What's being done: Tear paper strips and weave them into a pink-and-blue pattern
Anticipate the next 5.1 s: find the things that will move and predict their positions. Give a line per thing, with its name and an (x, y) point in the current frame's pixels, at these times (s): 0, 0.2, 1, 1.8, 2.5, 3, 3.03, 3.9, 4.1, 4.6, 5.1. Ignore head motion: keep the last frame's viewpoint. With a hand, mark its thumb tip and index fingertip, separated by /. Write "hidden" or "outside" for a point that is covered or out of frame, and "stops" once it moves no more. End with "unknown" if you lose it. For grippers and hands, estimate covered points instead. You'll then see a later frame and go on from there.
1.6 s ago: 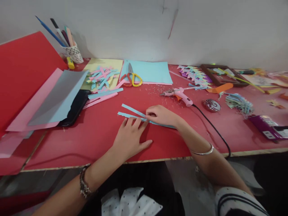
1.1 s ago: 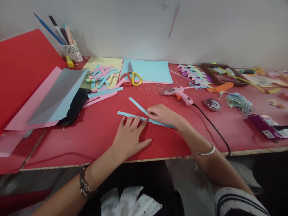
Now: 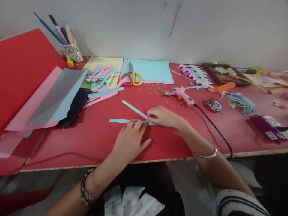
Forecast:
light blue paper strip: (143, 115) (143, 115) (144, 115) (139, 116) (139, 115) (145, 112) (145, 112) (143, 115) (140, 113) (138, 114) (135, 116)
light blue paper strip: (137, 122) (137, 122) (138, 122) (129, 123) (128, 123) (137, 123) (137, 123) (136, 123) (131, 122) (129, 123) (128, 122)
left hand: (149, 138)/(146, 124) (155, 142)/(148, 123) (156, 142)/(149, 122) (152, 145)/(144, 125) (152, 145)/(144, 124) (150, 146)/(145, 124) (150, 146)/(145, 124) (154, 145)/(149, 125) (150, 145)/(144, 126) (154, 144)/(147, 123) (149, 144)/(144, 125)

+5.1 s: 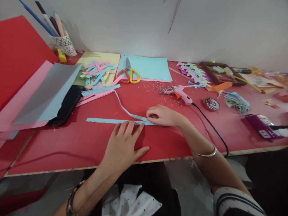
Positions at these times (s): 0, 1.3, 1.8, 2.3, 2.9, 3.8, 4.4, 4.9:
light blue paper strip: (132, 115) (131, 114) (134, 110) (133, 114) (134, 110) (134, 107) (135, 109) (126, 116)
light blue paper strip: (125, 121) (127, 120) (129, 121) (126, 123) (126, 123) (123, 124) (120, 129) (118, 125)
left hand: (146, 144)/(141, 124) (150, 148)/(145, 126) (151, 148)/(147, 127) (158, 151)/(149, 128) (159, 151)/(153, 129) (157, 151)/(150, 129) (162, 156)/(154, 129) (157, 154)/(149, 130)
right hand: (148, 119)/(151, 122) (146, 123)/(153, 125) (148, 122)/(156, 123) (151, 123)/(157, 125) (152, 124)/(159, 125) (153, 126)/(160, 127) (156, 124)/(161, 126) (152, 127)/(158, 129)

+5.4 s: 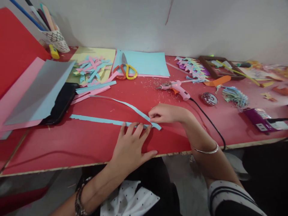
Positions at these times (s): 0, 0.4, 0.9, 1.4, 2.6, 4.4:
light blue paper strip: (128, 105) (118, 116) (124, 112) (117, 120) (115, 121) (119, 123)
light blue paper strip: (114, 122) (116, 122) (116, 122) (107, 122) (106, 118) (121, 124)
left hand: (155, 149)/(149, 126) (155, 150)/(151, 127) (155, 149)/(151, 128) (148, 148)/(143, 130) (155, 152)/(148, 130) (140, 95)/(133, 101)
right hand: (152, 121)/(157, 124) (152, 124)/(157, 125) (153, 123)/(159, 124) (143, 124)/(148, 127) (144, 125)/(151, 129) (156, 71)/(153, 80)

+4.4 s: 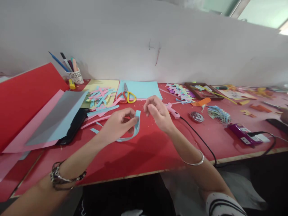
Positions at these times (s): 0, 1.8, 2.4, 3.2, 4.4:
light blue paper strip: (123, 139) hidden (161, 136) (149, 144) (163, 140)
light blue paper strip: (125, 140) hidden (180, 146) (156, 147) (153, 150)
left hand: (138, 118)/(134, 123) (118, 153)/(124, 153) (122, 151)/(125, 142) (122, 152)/(124, 142) (124, 153)/(124, 141)

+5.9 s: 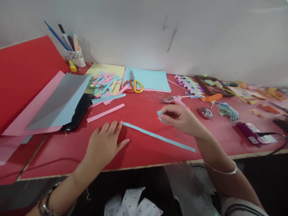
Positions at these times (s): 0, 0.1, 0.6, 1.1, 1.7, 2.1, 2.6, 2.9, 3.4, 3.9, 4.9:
light blue paper strip: (160, 114) (180, 121) (157, 115) (146, 112) (135, 126) (140, 122) (145, 114) (143, 117) (150, 122) (150, 127) (144, 112)
left hand: (125, 137)/(121, 122) (122, 132)/(117, 119) (132, 112)/(144, 111) (149, 117)/(152, 126) (141, 110)/(146, 127) (145, 126)/(144, 132) (139, 115)/(135, 122) (139, 118)/(136, 124) (139, 112)/(138, 115) (140, 115)/(138, 120) (130, 106)/(131, 110)
right hand: (160, 116)/(163, 122) (176, 109)/(177, 117) (176, 66)/(176, 75) (156, 100)/(151, 98) (151, 111)/(145, 111) (146, 123)/(140, 115) (152, 112)/(152, 116) (145, 117)/(144, 117) (144, 117)/(146, 122) (142, 118)/(143, 123) (148, 115)/(147, 118)

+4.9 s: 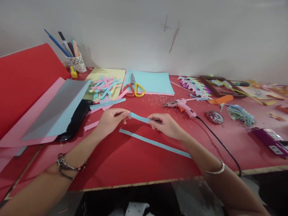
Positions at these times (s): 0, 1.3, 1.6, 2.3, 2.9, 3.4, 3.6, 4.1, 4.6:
light blue paper strip: (144, 119) (139, 109) (139, 109) (130, 103) stops
light blue paper strip: (154, 143) (154, 143) (154, 143) (138, 137) (139, 121) (160, 140) (160, 152) (143, 144) (152, 143)
left hand: (129, 112)/(130, 117) (119, 104)/(119, 111) (118, 103)/(118, 110) (110, 98)/(107, 98) (116, 103)/(116, 100) (141, 133)/(144, 120) (142, 127)/(139, 137) (136, 116)/(138, 120) (125, 107)/(132, 107)
right hand: (149, 122)/(147, 125) (158, 110)/(166, 122) (157, 111)/(159, 124) (142, 139)/(130, 136) (153, 132)/(139, 133) (150, 125)/(145, 127) (147, 125)/(144, 121) (135, 145)/(134, 129) (143, 124)/(137, 126)

